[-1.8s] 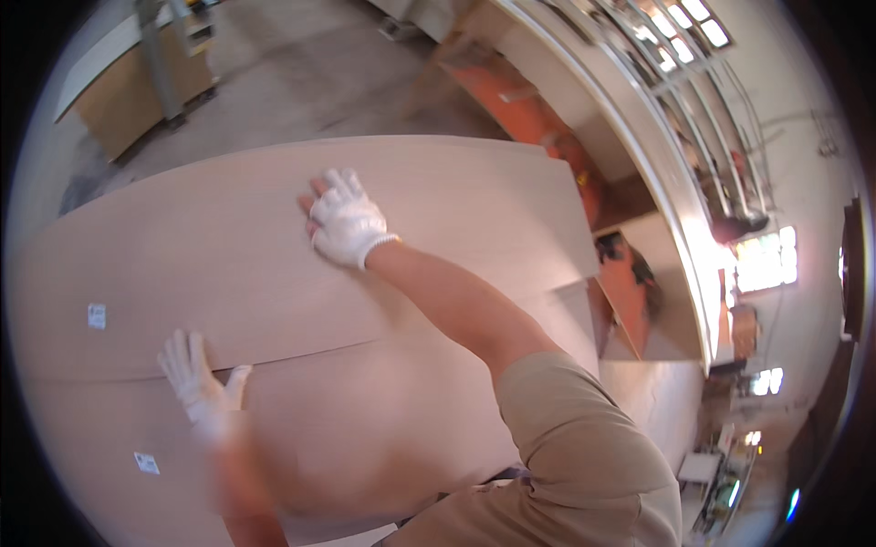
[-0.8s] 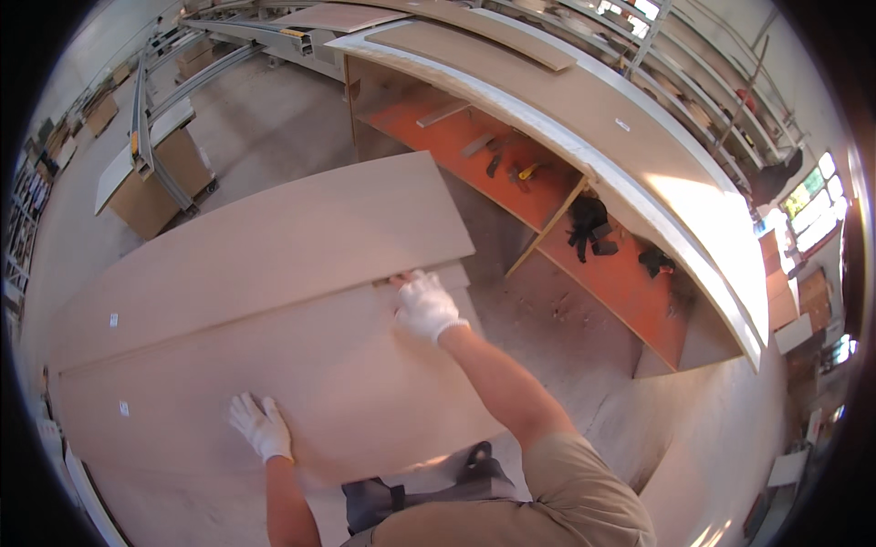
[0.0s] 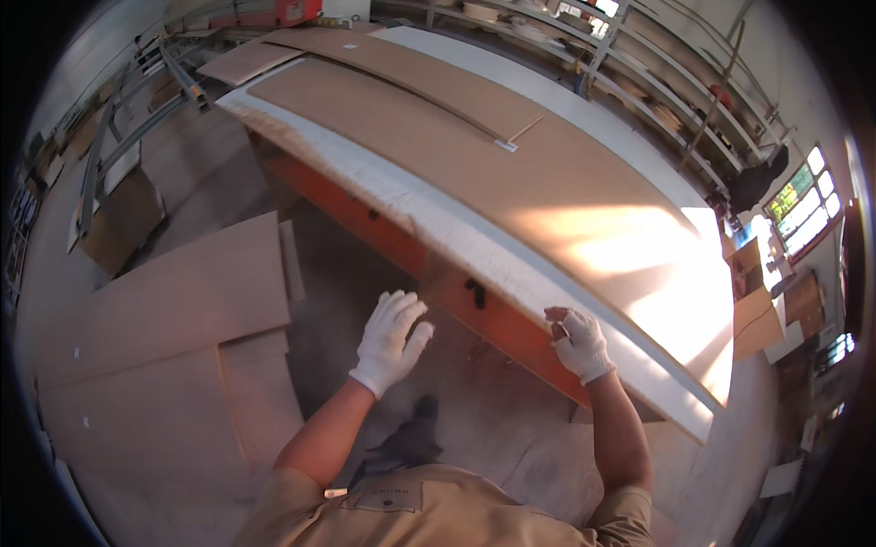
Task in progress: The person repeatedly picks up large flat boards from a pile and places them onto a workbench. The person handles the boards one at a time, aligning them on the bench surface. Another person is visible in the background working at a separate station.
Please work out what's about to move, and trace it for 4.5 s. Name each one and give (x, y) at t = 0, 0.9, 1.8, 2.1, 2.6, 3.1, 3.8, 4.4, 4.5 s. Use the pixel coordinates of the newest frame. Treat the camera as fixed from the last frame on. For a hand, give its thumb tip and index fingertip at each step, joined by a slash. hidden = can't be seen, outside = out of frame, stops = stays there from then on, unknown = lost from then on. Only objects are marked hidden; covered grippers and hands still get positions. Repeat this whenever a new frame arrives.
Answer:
shorter narrow brown board: (404, 71) (416, 120) (516, 275) (554, 324) (607, 332) (658, 292) (639, 246) (644, 300) (642, 310)
left hand: (425, 322)/(419, 304) (436, 238)/(432, 225) (549, 376)/(540, 370) (573, 447)/(565, 438) (606, 455)/(597, 452) (682, 391)/(674, 391) (706, 374)/(700, 374) (661, 368)/(654, 356) (663, 382)/(656, 372)
right hand: (556, 332)/(549, 317) (547, 138)/(555, 132) (650, 415)/(661, 404) (664, 468)/(661, 475) (678, 480)/(668, 494) (733, 398)/(727, 408) (696, 288)/(691, 305) (710, 353)/(704, 369) (710, 358)/(705, 371)

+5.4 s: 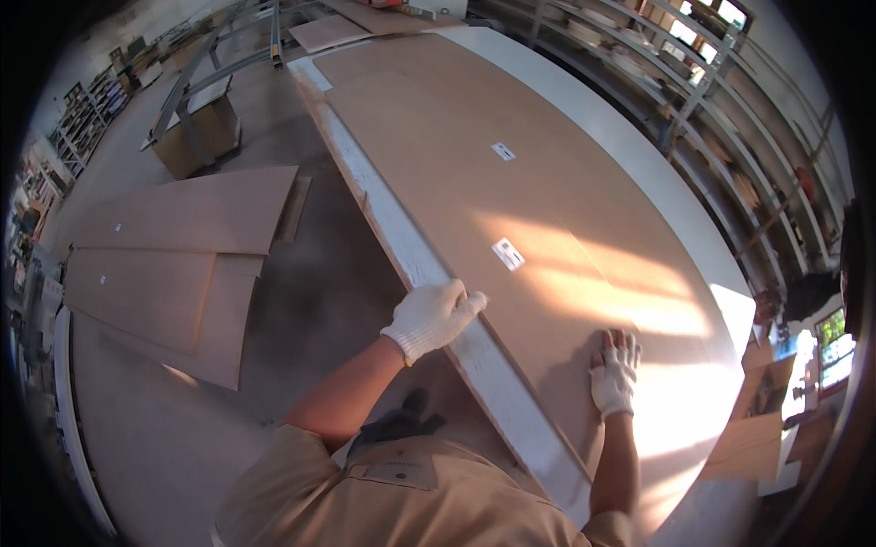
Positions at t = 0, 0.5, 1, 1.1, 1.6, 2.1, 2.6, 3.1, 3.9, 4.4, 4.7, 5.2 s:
shorter narrow brown board: (486, 246) (468, 225) (418, 144) stops
long brown labeled board: (376, 14) (376, 14) (376, 14) (376, 14) (371, 23) (368, 27) (373, 21) (401, 32) (468, 66) (475, 75) (452, 118) (313, 260)
left hand: (483, 299)/(454, 309) (421, 147)/(409, 138) (401, 75)/(397, 78) (398, 77)/(396, 81) (406, 73)/(408, 77) (407, 72)/(409, 80) (424, 83)/(425, 101) (458, 97)/(460, 112) (478, 100)/(481, 110) (464, 118)/(467, 116) (433, 162)/(439, 157) (300, 262)/(313, 248)
right hand: (595, 363)/(609, 335) (572, 342)/(592, 304) (513, 166)/(519, 166) (501, 122)/(499, 130) (480, 86)/(490, 88) (549, 112)/(547, 124) (579, 168)/(578, 173) (619, 216)/(619, 218) (687, 332)/(687, 335) (697, 440)/(690, 444) (653, 536)/(642, 538) (625, 542)/(621, 538)

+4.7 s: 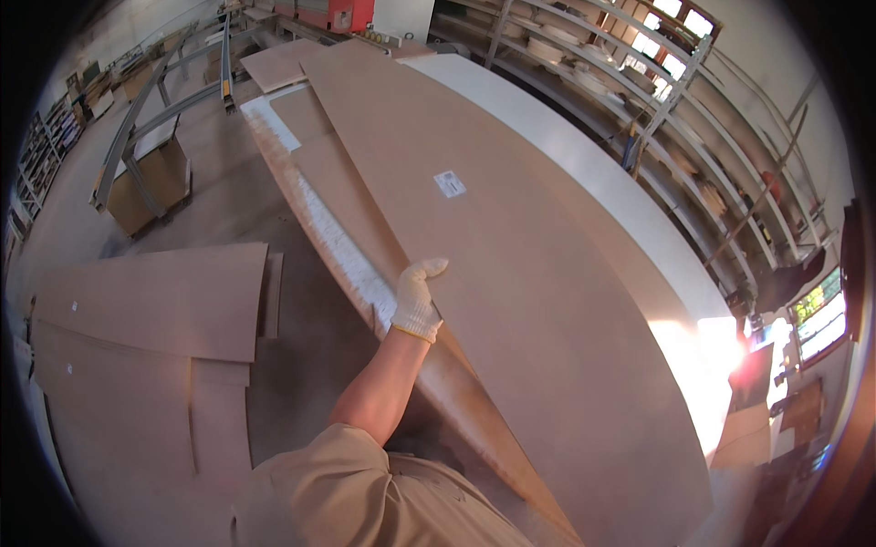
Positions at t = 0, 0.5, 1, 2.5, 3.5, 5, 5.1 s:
shorter narrow brown board: (363, 226) (363, 226) (363, 226) (363, 226) (499, 330) (600, 191) (600, 191)
long brown labeled board: (506, 253) (382, 460) outside (128, 414) (136, 416) stops
left hand: (440, 261)/(444, 250) (316, 426)/(323, 401) (205, 512)/(207, 504) (160, 437)/(144, 441) (413, 336)/(411, 292) (547, 164)/(535, 164) (547, 165)/(535, 165)
right hand: (675, 546)/outside outside (640, 511)/(633, 509) (331, 426)/(335, 426) (551, 437)/(567, 408) (636, 253)/(639, 250) (626, 254)/(633, 246)

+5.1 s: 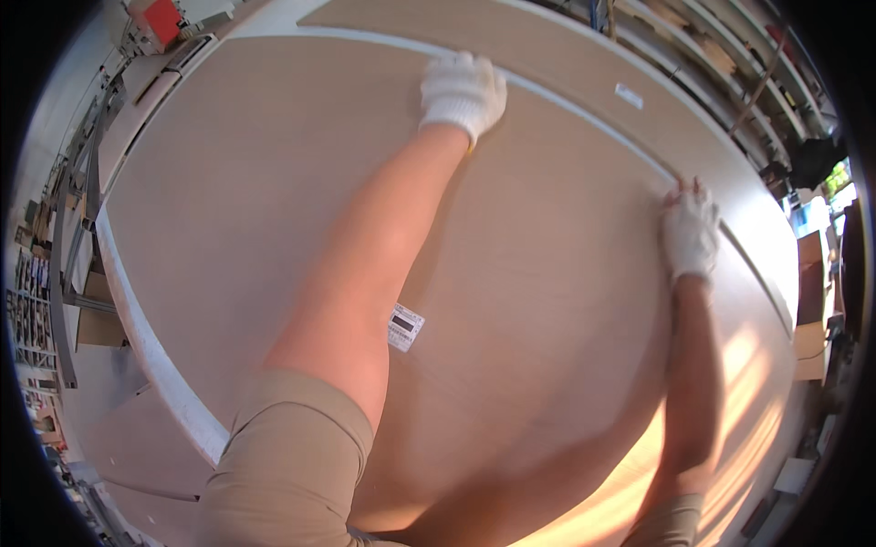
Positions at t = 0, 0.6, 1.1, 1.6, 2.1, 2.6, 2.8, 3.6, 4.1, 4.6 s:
long brown labeled board: hidden (107, 116) (107, 116) (107, 116) (107, 116) (107, 116) (107, 116) (107, 116) (266, 165) (292, 132)
left hand: (498, 71)/(478, 75) (375, 411)/(350, 385) (377, 495)/(359, 482) (387, 495)/(362, 482) (375, 504)/(361, 491) (338, 516)/(348, 516) (347, 503)/(354, 503) (275, 455)/(262, 433) (257, 384)/(233, 369) (257, 393)/(229, 378)
right hand: (673, 196)/(681, 177) (567, 354)/(583, 316) (514, 429)/(531, 384) (518, 447)/(525, 405) (527, 434)/(538, 391) (526, 434)/(538, 391) (520, 446)/(530, 400) (520, 454)/(531, 415) (518, 409)/(528, 372) (294, 159)/(312, 128)

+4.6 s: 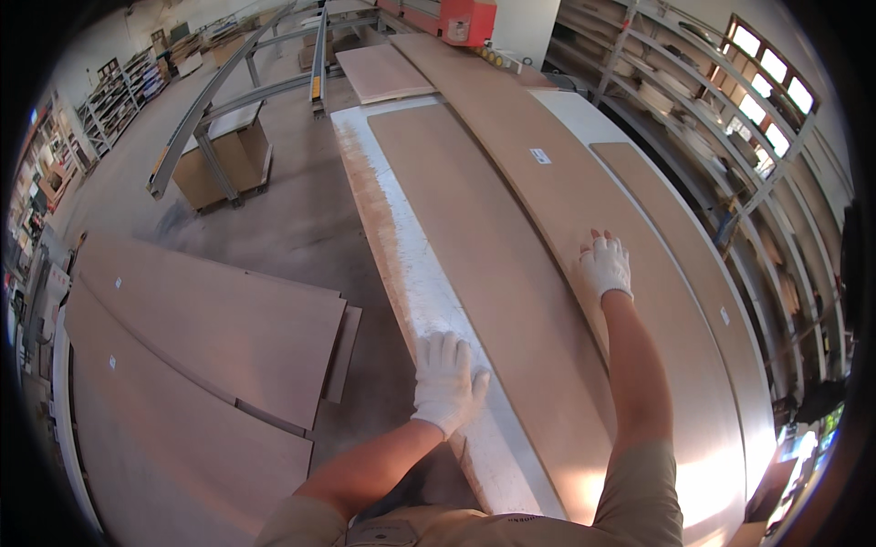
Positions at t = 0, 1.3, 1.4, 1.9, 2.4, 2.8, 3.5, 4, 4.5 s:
long brown labeled board: (589, 232) (625, 335) (631, 353) (647, 365) (655, 366) (655, 347) (649, 340) (636, 330) (653, 361)
left hand: (484, 373)/(465, 350) (470, 366)/(454, 338) (468, 364)/(452, 337) (466, 348)/(451, 323) (463, 350)/(448, 326) (469, 348)/(455, 326) stops
right hand: (586, 251)/(595, 238) (650, 503)/(664, 480) (657, 518)/(670, 497) (670, 542)/(683, 525) (644, 511)/(665, 487) (654, 503)/(670, 481) (659, 499)/(670, 480) (659, 498)/(672, 478) (656, 506)/(669, 482)

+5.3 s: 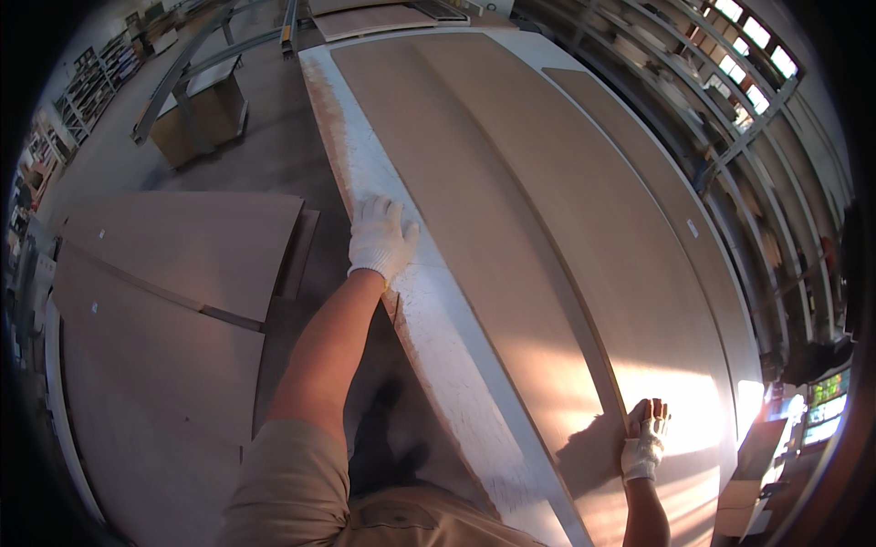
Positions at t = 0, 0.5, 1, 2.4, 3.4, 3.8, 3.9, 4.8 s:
long brown labeled board: (613, 267) (613, 266) (612, 244) (426, 483) (215, 479) (156, 400) (151, 382) (125, 261)
left hand: (412, 222)/(397, 206) (412, 223)/(397, 207) (400, 246)/(387, 226) outside outside (177, 506)/(187, 498) (162, 482)/(172, 473) (101, 308)/(112, 309)
right hand: (639, 428)/(650, 400) (663, 372)/(670, 355) (678, 294)/(688, 291) outside outside (298, 511)/(325, 509) (267, 469)/(296, 468) (153, 219)/(169, 220)

